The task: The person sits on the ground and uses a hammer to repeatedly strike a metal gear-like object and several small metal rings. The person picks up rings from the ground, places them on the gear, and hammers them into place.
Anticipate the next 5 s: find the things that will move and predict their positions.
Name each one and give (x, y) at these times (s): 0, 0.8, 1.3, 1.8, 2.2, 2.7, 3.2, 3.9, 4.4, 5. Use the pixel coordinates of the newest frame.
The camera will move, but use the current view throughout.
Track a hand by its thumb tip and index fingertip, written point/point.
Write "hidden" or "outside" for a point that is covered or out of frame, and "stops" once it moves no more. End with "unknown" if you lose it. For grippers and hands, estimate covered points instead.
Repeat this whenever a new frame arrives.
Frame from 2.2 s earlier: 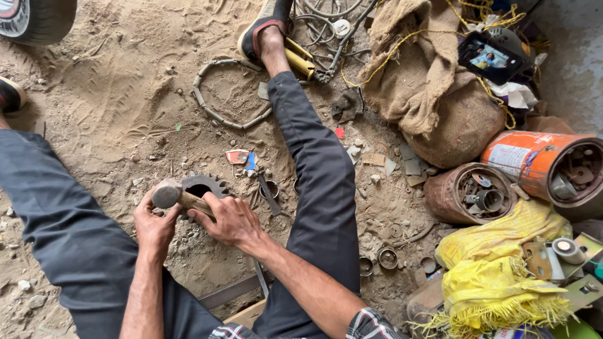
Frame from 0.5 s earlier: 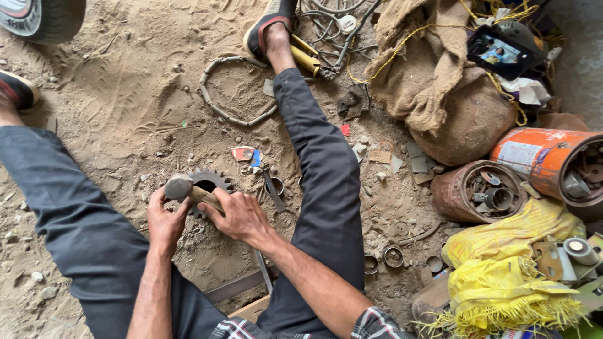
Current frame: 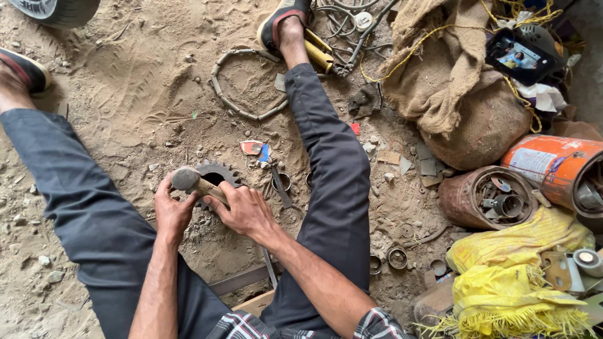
hammer with wooden handle: (201, 186) (196, 187) (198, 184) (196, 181) (203, 178) (224, 170) (232, 177) (228, 186) (230, 185) (220, 190)
small metal ring: hidden (181, 192) (182, 184) (182, 181) (157, 183) (174, 181) (208, 186) stops
left hand: (202, 192)/(186, 173) (197, 192)/(171, 170) (196, 194)/(173, 171) (194, 194)/(172, 171) (174, 190)/(145, 175) (187, 190)/(167, 170) (220, 197)/(206, 175) (222, 195)/(208, 171) (222, 191)/(197, 165) (222, 192)/(194, 160)
right hand: (205, 200)/(223, 200) (202, 200)/(220, 203) (201, 198)/(222, 204) (200, 196)/(220, 202) (207, 190)/(225, 201) (229, 182)/(241, 195) (233, 194)/(241, 200) (226, 202)/(248, 210) (227, 201)/(247, 207) (218, 207)/(236, 212)

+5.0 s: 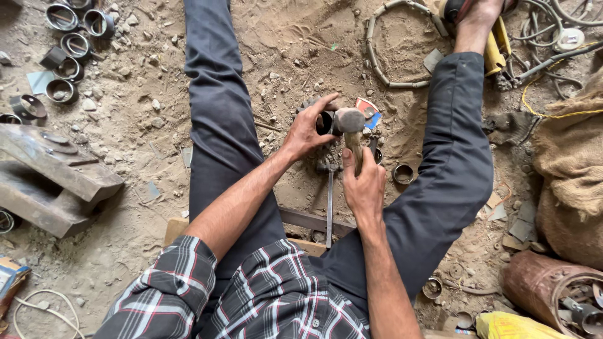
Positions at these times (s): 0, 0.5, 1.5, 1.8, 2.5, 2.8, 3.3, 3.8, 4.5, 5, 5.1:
hammer with wooden handle: (352, 136) (343, 137) (350, 136) (345, 137) (351, 135) (354, 132) (351, 131) (351, 132) (331, 132) stops
small metal ring: (330, 122) (326, 126) (328, 124) (323, 124) (323, 121) (323, 120) (321, 117) (310, 89) (317, 82) (334, 99) (333, 98)
left hand: (338, 137)/(338, 93) (339, 140)/(341, 101) (334, 137)/(340, 108) (334, 138)/(340, 107) (329, 138)/(336, 109) (329, 136)/(335, 108) (329, 134)/(334, 105) (321, 102)/(307, 80) (329, 97)/(309, 66) (341, 118)/(334, 79) (342, 116)/(335, 78)
right hand: (344, 149)/(350, 164) (338, 150)/(348, 167) (345, 149)/(350, 164) (342, 151)/(346, 169) (348, 147)/(355, 152) (352, 143)/(354, 160) (348, 143)/(355, 159) (347, 146)/(348, 163) (330, 146)/(335, 160) stops

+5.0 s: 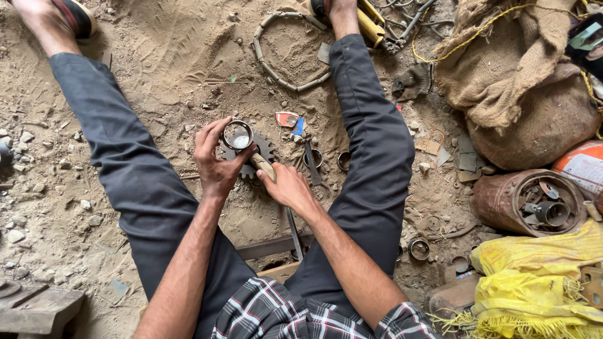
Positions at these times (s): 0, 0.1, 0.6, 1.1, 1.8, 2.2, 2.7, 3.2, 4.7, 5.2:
hammer with wooden handle: (256, 159) (257, 160) (256, 161) (261, 166) (261, 164) (268, 154) (291, 136) (288, 137) (278, 143) (277, 143)
small metal ring: (237, 135) (236, 134) (237, 136) (246, 144) (238, 141) (223, 143) (247, 154) (249, 152) (246, 152) (243, 143)
left hand: (254, 147)/(227, 119) (253, 146)/(228, 118) (255, 147)/(228, 117) (264, 155)/(241, 125) (254, 148)/(232, 124) (234, 152)/(217, 129) (253, 169)/(248, 165) (258, 184)/(252, 163) (257, 190)/(251, 163) (247, 158)/(243, 147)
right hand: (261, 173)/(272, 181) (261, 173)/(272, 181) (259, 173)/(271, 178) (262, 187)/(274, 179) (269, 186)/(282, 179) (275, 181)/(284, 179) (290, 162)/(298, 164) (288, 161)/(294, 161) (281, 159)/(288, 165) (281, 160)/(288, 165)

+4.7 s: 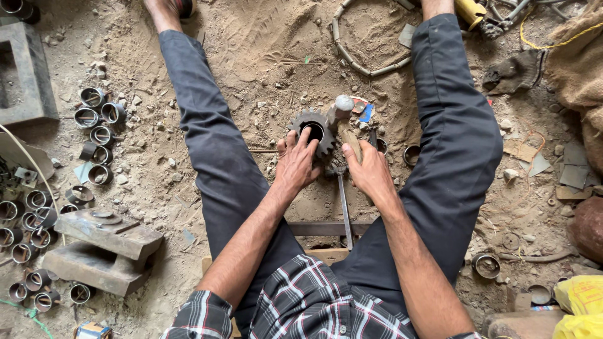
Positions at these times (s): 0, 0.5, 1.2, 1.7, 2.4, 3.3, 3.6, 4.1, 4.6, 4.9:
hammer with wooden handle: (344, 127) (344, 126) (340, 121) (326, 124) (331, 126) (329, 129) (329, 129) (333, 127) (328, 127) (327, 127)
small metal ring: (312, 133) (310, 123) (313, 119) (312, 127) stops
left hand: (317, 172)/(315, 144) (311, 139)/(309, 127) (318, 132)/(323, 124) stops
right hand: (345, 144)/(351, 151) (345, 144)/(351, 151) (338, 145)/(346, 150) (326, 149)/(339, 151) stops

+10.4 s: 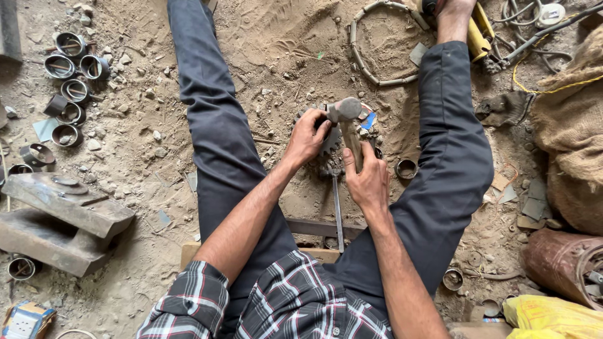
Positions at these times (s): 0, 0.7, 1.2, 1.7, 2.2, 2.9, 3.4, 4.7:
small metal ring: (324, 120) (321, 117) (318, 126) (315, 124) (322, 128) (318, 128) (320, 124) (315, 128)
left hand: (330, 122)/(329, 123) (328, 127)/(328, 125) (326, 129)/(323, 124) (324, 133)/(324, 129) (327, 129)/(326, 126) (324, 128)/(323, 128) (327, 128)/(327, 125) (323, 125)/(320, 121)

